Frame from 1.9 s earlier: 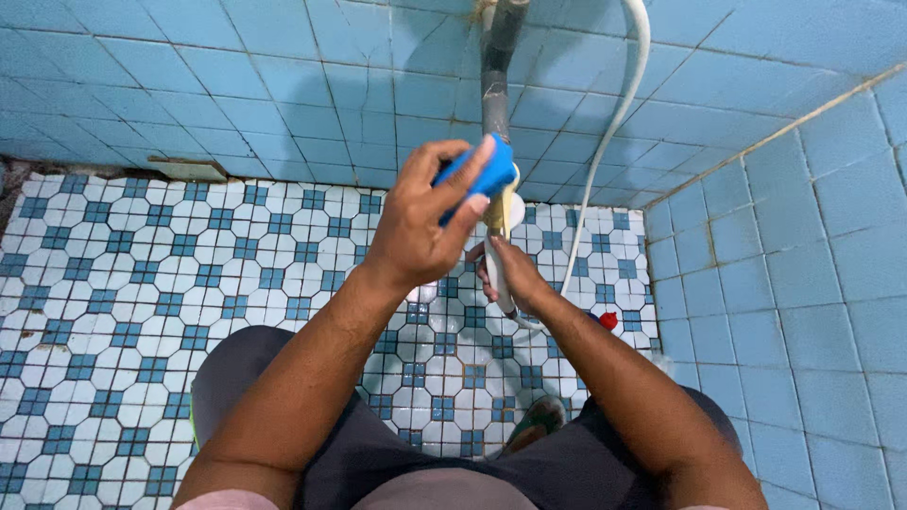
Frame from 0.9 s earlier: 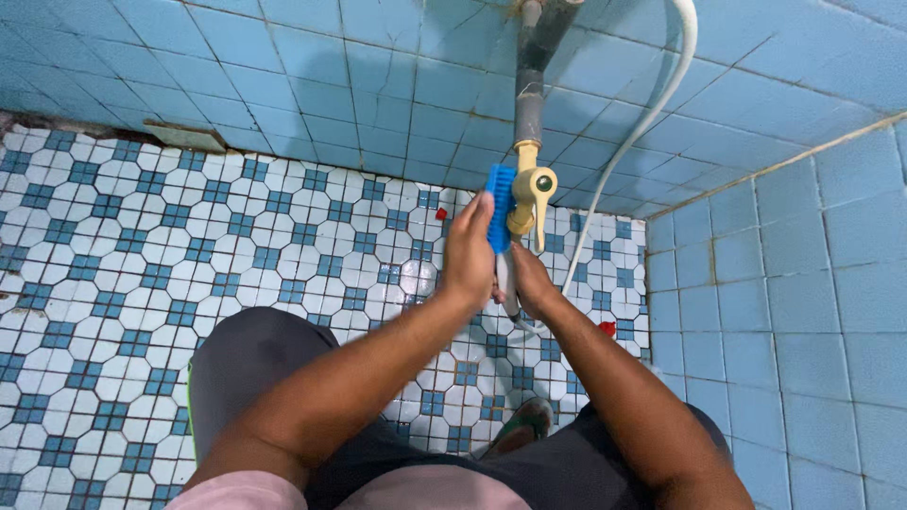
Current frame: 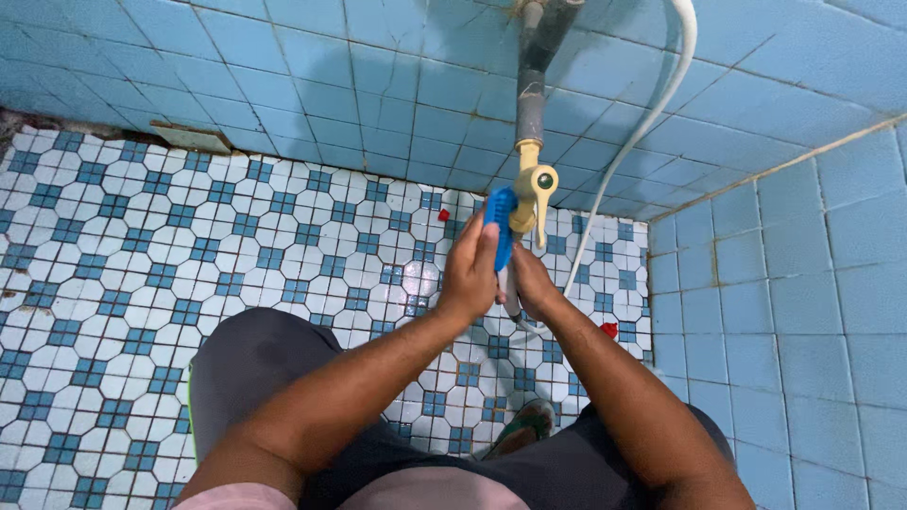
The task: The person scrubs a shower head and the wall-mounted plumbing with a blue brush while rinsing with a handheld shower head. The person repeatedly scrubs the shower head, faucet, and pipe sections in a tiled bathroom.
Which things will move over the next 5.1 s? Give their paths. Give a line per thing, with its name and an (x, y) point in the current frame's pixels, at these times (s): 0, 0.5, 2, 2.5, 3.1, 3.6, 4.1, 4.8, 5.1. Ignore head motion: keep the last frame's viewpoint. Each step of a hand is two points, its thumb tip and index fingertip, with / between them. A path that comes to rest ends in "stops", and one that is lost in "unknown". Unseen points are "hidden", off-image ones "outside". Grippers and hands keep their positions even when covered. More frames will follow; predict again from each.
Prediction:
blue scrub brush: (499, 225) (512, 222) (512, 148) (509, 142) (512, 90) (527, 74) (529, 30) (545, 103) (530, 86)
white handheld shower head: (509, 269) (516, 259) (515, 246) (513, 245) (510, 244) (505, 245) (504, 247) (504, 256) (501, 259)
left hand: (490, 225)/(494, 196) (507, 200)/(519, 211) (522, 177)/(504, 133) (524, 179)/(500, 120) (536, 99)/(511, 58) (522, 75)/(514, 54) (518, 38)/(516, 18) (519, 105)/(548, 109) (506, 84)/(534, 92)

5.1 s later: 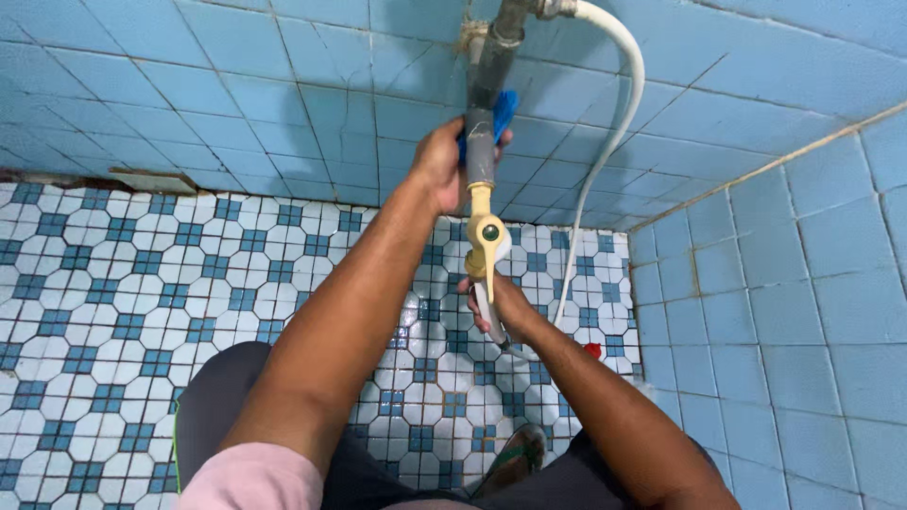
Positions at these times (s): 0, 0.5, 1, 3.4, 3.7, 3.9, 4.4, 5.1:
blue scrub brush: (495, 122) (432, 122) (484, 60) outside outside (487, 17) (451, 84) (463, 144)
left hand: (471, 122)/(499, 127) (423, 114)/(422, 100) (480, 80)/(461, 21) (504, 4)/outside outside (475, 22)/outside (448, 85)/(447, 51) (461, 170)/(466, 124)

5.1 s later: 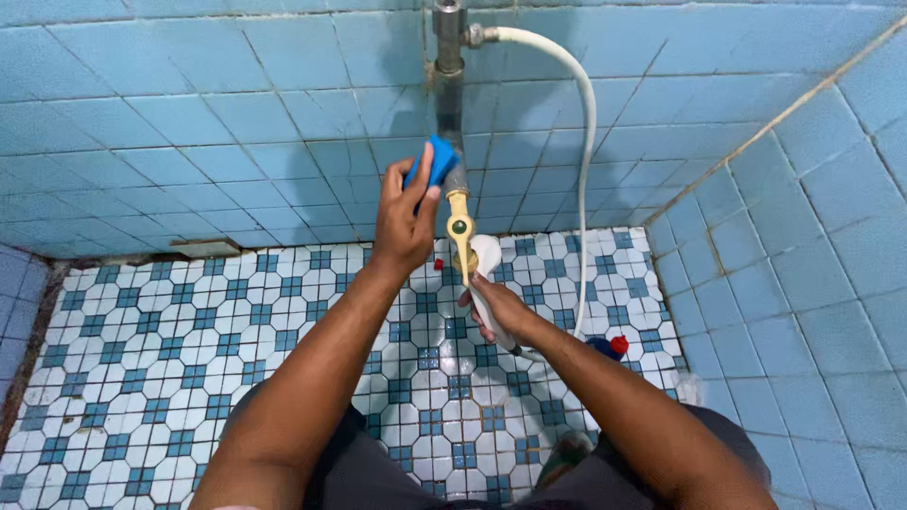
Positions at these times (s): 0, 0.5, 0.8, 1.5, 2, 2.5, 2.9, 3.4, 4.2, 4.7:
blue scrub brush: (432, 164) (471, 143) (439, 189) (480, 280) (471, 282) (481, 192) (484, 222) (488, 238) (509, 236) (469, 160)
white handheld shower head: (480, 285) (478, 284) (482, 281) (446, 293) (442, 290) (423, 274) (419, 268) (434, 268) (439, 270) (403, 246)
left hand: (436, 188)/(431, 146) (462, 169)/(488, 132) (422, 205)/(438, 168) (443, 281)/(471, 283) (456, 282)/(467, 284) (434, 263)/(438, 276) (428, 255)/(433, 269) (438, 259)/(446, 245) (450, 264)/(453, 240) (413, 231)/(414, 208)
right hand: (479, 271)/(465, 306) (478, 269)/(464, 306) (481, 270)/(465, 300) (444, 313)/(458, 318) (468, 285)/(460, 277) (493, 166)/(471, 178) (483, 192)/(470, 213) (482, 269)/(503, 219) (502, 255)/(501, 217) (480, 170)/(456, 149)

